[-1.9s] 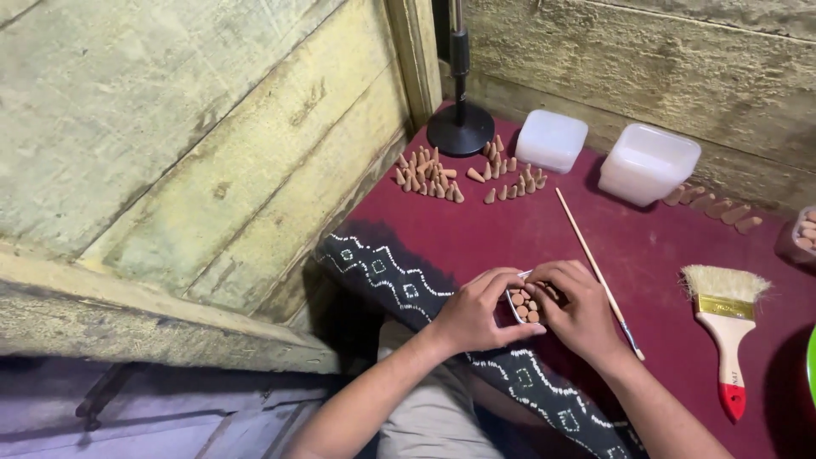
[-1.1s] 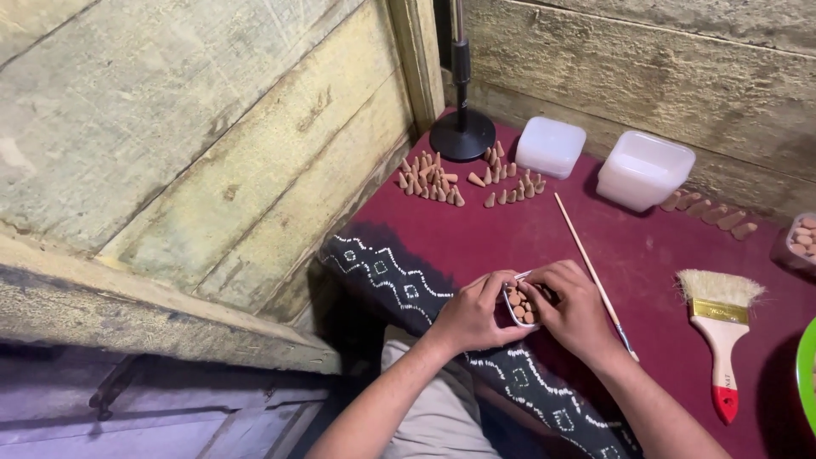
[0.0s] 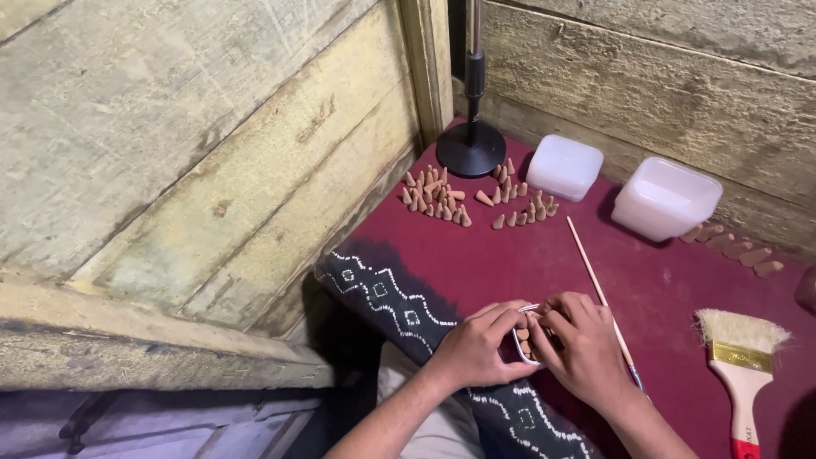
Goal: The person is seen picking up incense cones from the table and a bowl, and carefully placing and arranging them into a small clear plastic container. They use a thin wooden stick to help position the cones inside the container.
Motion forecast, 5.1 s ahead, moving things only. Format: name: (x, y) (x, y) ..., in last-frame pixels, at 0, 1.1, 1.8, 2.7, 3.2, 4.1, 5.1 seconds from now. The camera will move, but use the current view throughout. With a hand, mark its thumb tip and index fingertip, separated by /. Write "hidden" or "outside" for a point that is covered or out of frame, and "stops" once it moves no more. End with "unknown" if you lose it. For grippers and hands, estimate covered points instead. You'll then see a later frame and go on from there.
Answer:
clear plastic container filled with incense cones: (529, 337) (558, 325) (535, 322) (538, 322) (535, 323) (532, 313) (550, 307)
left hand: (536, 360)/(528, 326) (540, 338)/(539, 313) (510, 302)/(511, 298) (517, 323)/(525, 305) (517, 326)/(532, 301) (509, 322)/(522, 303) (576, 189)/(582, 143)
right hand: (532, 326)/(541, 322) (581, 285)/(562, 286) (535, 339)/(544, 308) (534, 339)/(541, 311) (537, 340)/(535, 316) (546, 333)/(550, 316) (547, 338)/(565, 275)

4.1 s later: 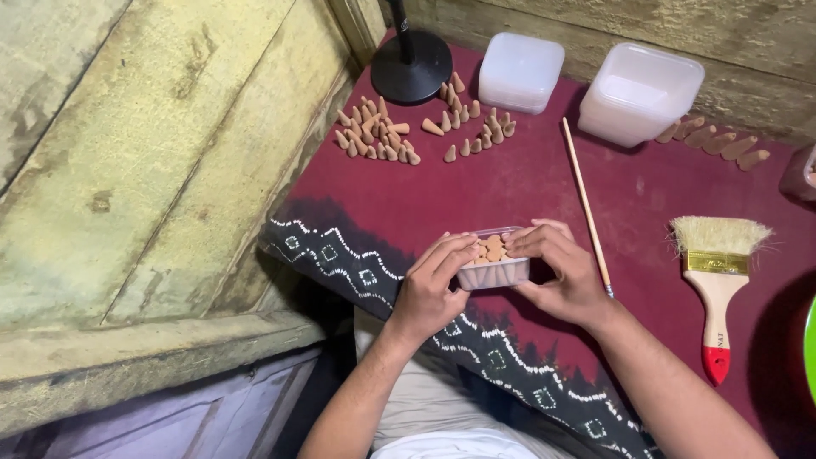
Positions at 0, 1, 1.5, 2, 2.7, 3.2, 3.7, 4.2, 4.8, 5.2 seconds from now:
clear plastic container filled with incense cones: (492, 259) (507, 247) (510, 241) (510, 240) (515, 227) (522, 230) (517, 230) (513, 231) (518, 254) (695, 181)
clear plastic lid: hidden (531, 67) (530, 68) (535, 51) (519, 224) (525, 226) (520, 224) (516, 228) (519, 251) (699, 176)
left hand: (469, 271)/(479, 251) (533, 103)/(535, 40) (514, 101)/(529, 43) (524, 98)/(541, 28) (512, 259)/(517, 189) (527, 261)/(527, 193) (520, 246)/(526, 189) (517, 260)/(527, 192) (502, 315)/(513, 196) (507, 231)/(500, 217)
right hand: (509, 276)/(511, 259) (511, 282)/(526, 210) (511, 272)/(533, 201) (510, 270)/(536, 198) (545, 261)/(563, 174) (554, 216)/(539, 183) (544, 223)/(537, 186) (548, 222)/(547, 189) (534, 295)/(529, 241) (677, 224)/(718, 178)

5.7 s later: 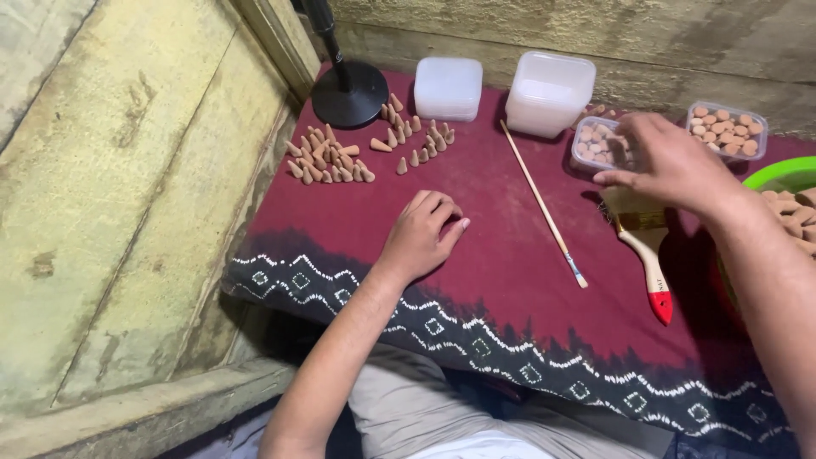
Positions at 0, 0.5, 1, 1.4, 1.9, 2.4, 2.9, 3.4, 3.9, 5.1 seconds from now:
clear plastic container filled with incense cones: (724, 134) (710, 127) (655, 149) (509, 281) (509, 287) (514, 290) (515, 290) (513, 290) (521, 304) (522, 283)
clear plastic lid: hidden hidden hidden hidden (460, 87) (454, 90) (456, 81) (527, 241) (517, 289) (519, 280)
left hand: (467, 223)/(459, 219) (464, 224)/(458, 219) (462, 221)/(457, 219) (464, 151)/(457, 141) (470, 117)/(461, 52) (451, 122)/(452, 71) (454, 114)/(450, 69) (538, 283)/(514, 231) (533, 324)/(522, 273) (514, 305)/(520, 254)
right hand: (595, 183)/(615, 136) (723, 158)/(717, 160) (672, 202)/(664, 175) (517, 314)/(503, 308) (524, 317)/(521, 268) (529, 315)/(523, 265) (532, 314)/(529, 262) (545, 301)/(537, 245) (545, 311)/(527, 269) (539, 294)/(523, 258)

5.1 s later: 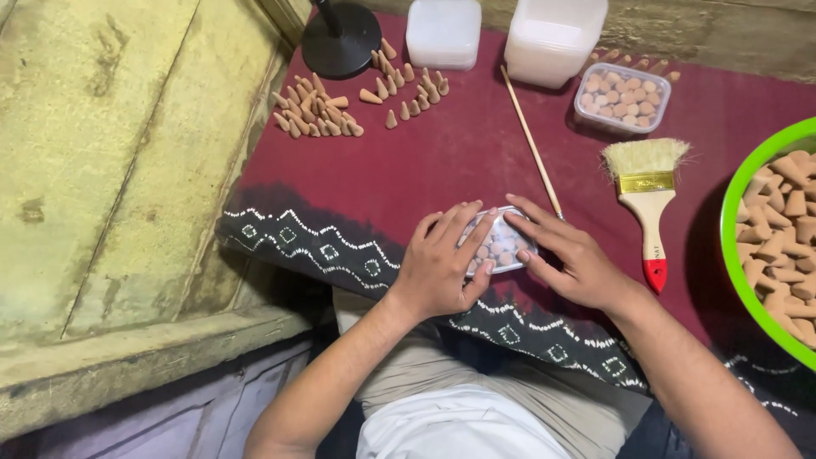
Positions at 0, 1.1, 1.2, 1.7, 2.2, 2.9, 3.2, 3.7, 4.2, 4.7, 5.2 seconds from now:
clear plastic container filled with incense cones: (621, 101) (621, 101) (621, 101) (621, 101) (621, 101) (621, 101) (621, 101) (631, 126) (738, 109) (761, 111) (737, 97)
clear plastic container filled with incense cones: (496, 242) (501, 249) (511, 241) (631, 150) (668, 108) (660, 91) (652, 94) (650, 98) (764, 71) (797, 78) (795, 73)
clear plastic lid: (622, 97) (622, 97) (622, 97) (622, 97) (622, 97) (622, 97) (622, 97) (629, 123) (741, 104) (766, 107) (742, 90)
clear plastic lid: (496, 238) (502, 245) (511, 237) (638, 149) (675, 102) (667, 80) (659, 85) (656, 89) (772, 58) (803, 71) (803, 65)
left hand: (490, 264)/(499, 212) (503, 290)/(512, 218) (504, 276)/(526, 205) (614, 120)/(622, 123) (673, 152)/(672, 68) (618, 125)/(667, 64) (603, 124)/(648, 75) (591, 134)/(645, 74) (701, 125)/(738, 66) (728, 99)/(763, 64) (738, 91)/(772, 49)
right hand: (516, 254)/(502, 216) (531, 266)/(541, 201) (585, 237)/(609, 189) (621, 204)/(675, 151) (700, 189)/(736, 145) (723, 175)/(759, 142) (716, 189)/(722, 156) (572, 254)/(588, 262) (567, 253)/(585, 264) (567, 254)/(582, 263) (564, 252)/(579, 261)

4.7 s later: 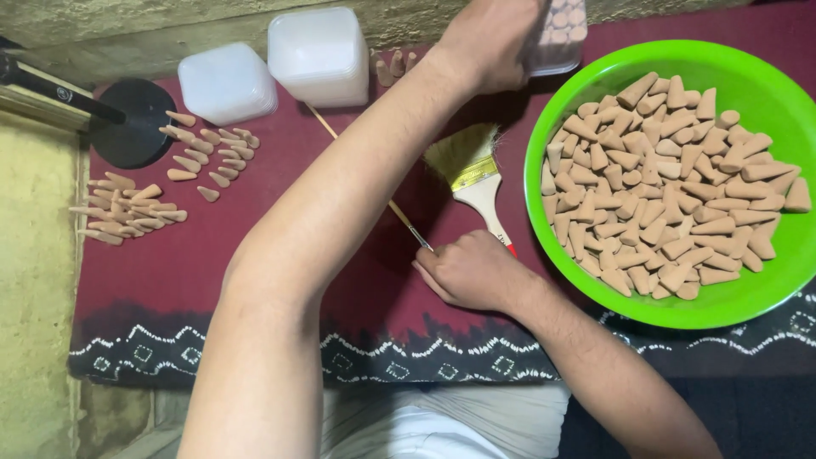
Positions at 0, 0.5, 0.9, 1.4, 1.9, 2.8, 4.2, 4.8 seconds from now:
clear plastic container filled with incense cones: (553, 61) (530, 50) stops
clear plastic container filled with incense cones: (558, 26) (554, 23) (551, 14) (530, 27) stops
clear plastic lid: (555, 56) (529, 41) stops
clear plastic lid: (561, 18) (557, 14) (552, 4) (531, 14) stops
left hand: (512, 62)/(526, 22) (518, 53)/(521, 7) (486, 53)/outside (444, 149)/(415, 85) (238, 296)/(218, 277) (229, 305)/(211, 279) (219, 296)/(201, 278) (218, 295)/(201, 277)
right hand: (420, 264)/(440, 266) (416, 263)/(437, 265) (417, 263)/(434, 262) (410, 262)/(428, 254) (402, 245)/(413, 228) (406, 239)/(394, 222) (438, 233)/(420, 213) (432, 230)/(416, 213)

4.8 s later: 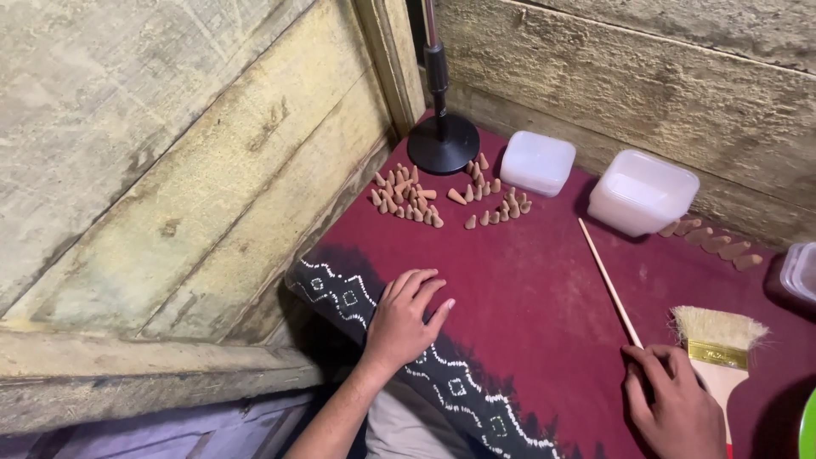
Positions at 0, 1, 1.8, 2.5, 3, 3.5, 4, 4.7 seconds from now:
empty clear plastic container: hidden (647, 193) (644, 193) (596, 228) (463, 304) (457, 304) (447, 287) (443, 283)
thin wooden stick brush: (612, 286) (612, 286) (612, 286) (612, 286) (612, 286) (608, 290) (695, 355) (584, 312)
left hand: (450, 304)/(444, 282) (495, 285)/(494, 272) (635, 221)/(654, 154) (596, 260)/(598, 192) (470, 334)/(451, 309) (473, 332)/(445, 305) (462, 307)/(436, 277) (451, 298)/(434, 245)
right hand: (635, 372)/(629, 348) (635, 371)/(633, 344) (632, 368)/(636, 342) (635, 365)/(636, 338) (637, 366)/(637, 338) (642, 367)/(644, 336) (671, 381)/(677, 368) (493, 284)/(505, 280)

